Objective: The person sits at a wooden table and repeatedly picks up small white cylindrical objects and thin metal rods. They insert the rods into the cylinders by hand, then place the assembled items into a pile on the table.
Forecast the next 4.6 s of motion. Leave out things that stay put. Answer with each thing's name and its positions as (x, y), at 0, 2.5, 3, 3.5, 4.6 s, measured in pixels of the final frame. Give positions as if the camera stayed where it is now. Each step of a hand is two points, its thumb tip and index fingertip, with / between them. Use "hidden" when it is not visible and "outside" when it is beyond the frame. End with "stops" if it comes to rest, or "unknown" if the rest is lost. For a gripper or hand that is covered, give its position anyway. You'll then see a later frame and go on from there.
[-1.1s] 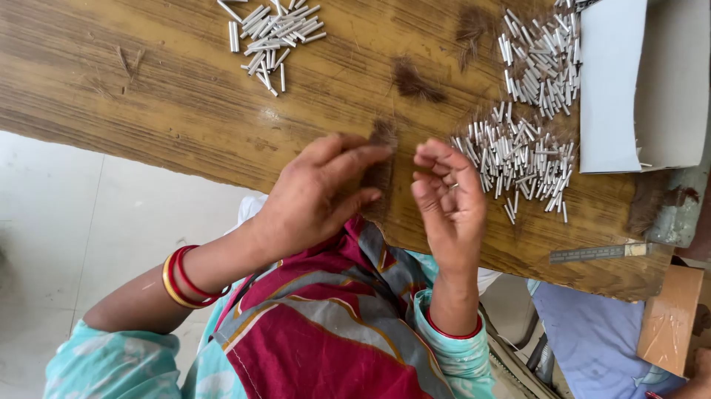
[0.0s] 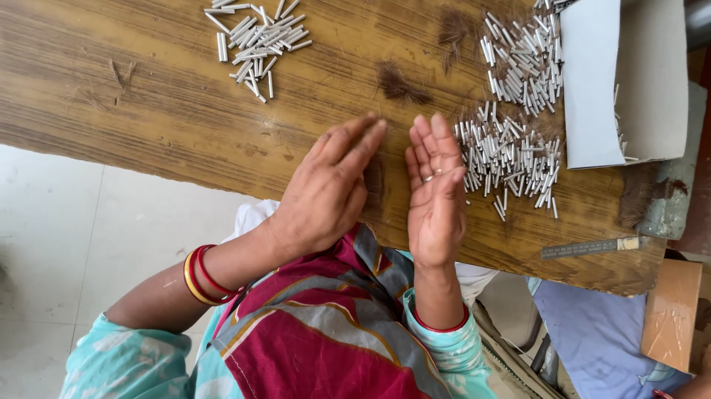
strip of brown bristles: (374, 181) hidden hidden hidden (410, 119)

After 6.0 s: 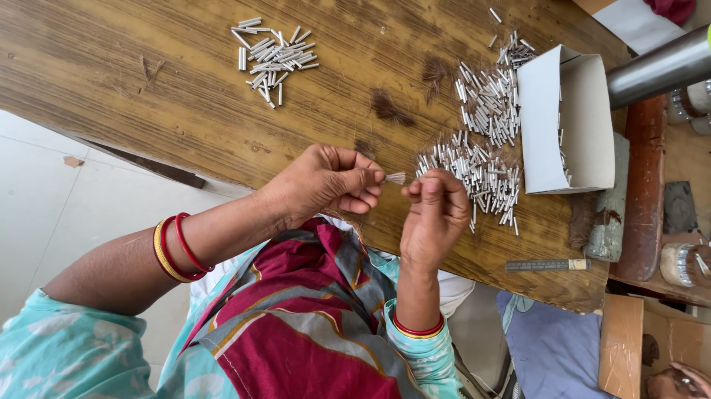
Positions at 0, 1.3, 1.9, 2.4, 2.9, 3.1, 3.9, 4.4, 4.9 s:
small brown bristle tuft: (394, 177) (417, 186) (412, 187) (414, 187) (405, 189) (401, 191) (388, 181) (408, 189) hidden
small white metal tube: hidden (355, 114) (395, 188) (394, 187) (389, 187) (390, 189) (381, 186) (406, 193) hidden
left hand: (372, 174)/(378, 179) (342, 123)/(358, 109) (385, 189)/(392, 183) (378, 200)/(405, 155) (367, 202)/(399, 161) (364, 205)/(401, 163) (372, 189)/(390, 163) (365, 194)/(413, 157) (378, 216)/(379, 150)
right hand: (414, 183)/(418, 176) (414, 189)/(411, 185) (403, 185)/(406, 184) (411, 187)/(408, 181) (399, 190)/(401, 181) (390, 193)/(394, 185) (396, 192)/(399, 181) (400, 192)/(417, 187) (438, 183)/(456, 174)

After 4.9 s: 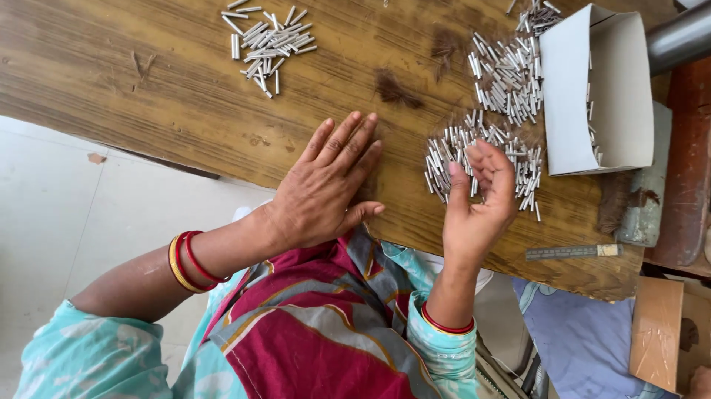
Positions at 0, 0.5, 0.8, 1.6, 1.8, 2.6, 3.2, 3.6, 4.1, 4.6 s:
strip of brown bristles: hidden (362, 166) (367, 178) (366, 185) (366, 185) (366, 185) (366, 185) (368, 177) (363, 179) (363, 169)
left hand: (385, 202)/(384, 131) (329, 147)/(352, 100) (361, 166)/(377, 150) (368, 170)/(375, 154) (370, 170)/(377, 151) (376, 157)/(382, 163) (351, 164)/(364, 119) (316, 134)/(344, 90) (294, 143)/(331, 93) (346, 180)/(343, 127)
right hand: (451, 164)/(470, 153) (465, 162)/(435, 108) (391, 163)/(391, 143) (382, 165)/(385, 149) (380, 165)/(385, 152) (389, 164)/(391, 151) (456, 158)/(435, 110) (467, 168)/(437, 112) (464, 170)/(424, 116) (394, 193)/(407, 151)

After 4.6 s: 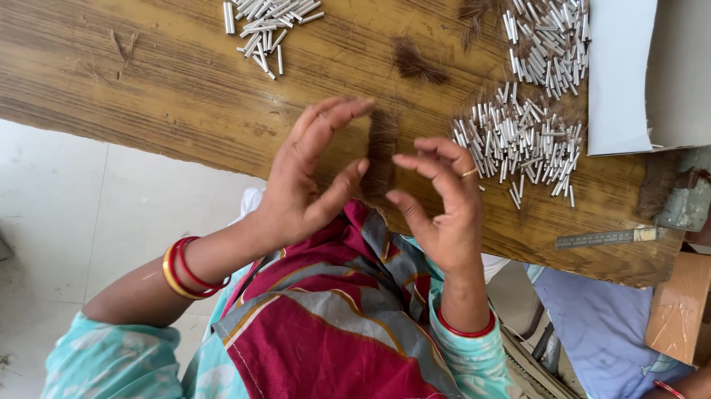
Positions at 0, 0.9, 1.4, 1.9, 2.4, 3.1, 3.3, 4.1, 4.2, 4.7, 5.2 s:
strip of brown bristles: (381, 155) (386, 130) (386, 148) (393, 154) (385, 164) (371, 129) stops
small brown bristle tuft: hidden hidden hidden hidden (392, 158) (402, 146) (402, 159) (422, 149) stops
left hand: (361, 168)/(359, 106) (380, 212)/(392, 140) (374, 194)/(393, 123) (395, 166)/(398, 117) (376, 170)/(380, 160) (386, 154)/(390, 155) (390, 156)/(401, 164) (395, 145)/(402, 152) (395, 147)/(402, 153) (310, 40)/(314, 36) outside
right hand: (416, 183)/(433, 133) (445, 228)/(430, 183) (439, 177)/(453, 126) (471, 155)/(461, 101) (394, 169)/(399, 145) (406, 164)/(412, 128) (399, 171)/(405, 143) (458, 154)/(456, 146) (459, 160)/(464, 143) (415, 155)/(417, 152) (418, 155)/(415, 154)

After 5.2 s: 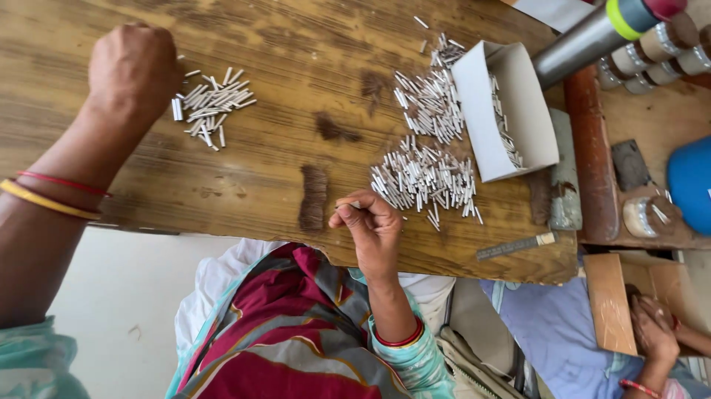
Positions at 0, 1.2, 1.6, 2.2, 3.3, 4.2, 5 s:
strip of brown bristles: (313, 198) (313, 198) (313, 198) (313, 198) hidden (308, 214) (314, 217)
small white metal tube: hidden (320, 215) (320, 211) (321, 213) (338, 213) hidden hidden
left hand: (171, 61)/(162, 62) (315, 224)/(333, 170) (313, 223)/(327, 170) (310, 232)/(328, 175) (316, 222)/(335, 195) (270, 198)/(287, 152) (308, 226)/(310, 213)
right hand: (345, 207)/(344, 206) (353, 203)/(351, 198) (345, 203)/(344, 199) (329, 210)/(336, 194) (340, 211)/(357, 196) (383, 196)/(368, 150) (322, 220)/(322, 204)

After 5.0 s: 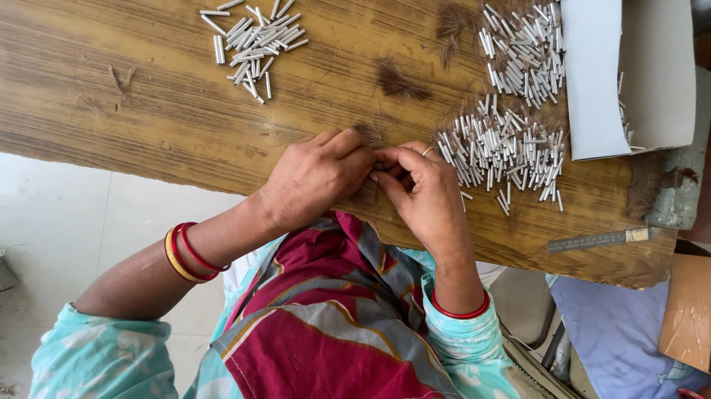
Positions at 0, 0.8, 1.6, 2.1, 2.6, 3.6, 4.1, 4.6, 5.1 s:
strip of brown bristles: (368, 172) (408, 140) stops
small brown bristle tuft: (373, 165) (388, 152) (387, 134) hidden hidden (455, 198) (446, 170) (454, 169) (443, 167)
small white metal tube: (230, 4) (230, 4) hidden hidden hidden hidden (426, 172) (416, 174) (418, 174)
left hand: (361, 181)/(364, 166) (369, 154)/(374, 157) (354, 123)/(358, 127) unknown
right hand: (376, 176)/(379, 157) (395, 163)/(397, 129) (428, 169)/(428, 163) (429, 145)/(431, 135) (346, 142)/(353, 126) (454, 199)/(452, 197) (440, 173)/(443, 166) (444, 168)/(441, 164) (432, 169)/(431, 164)

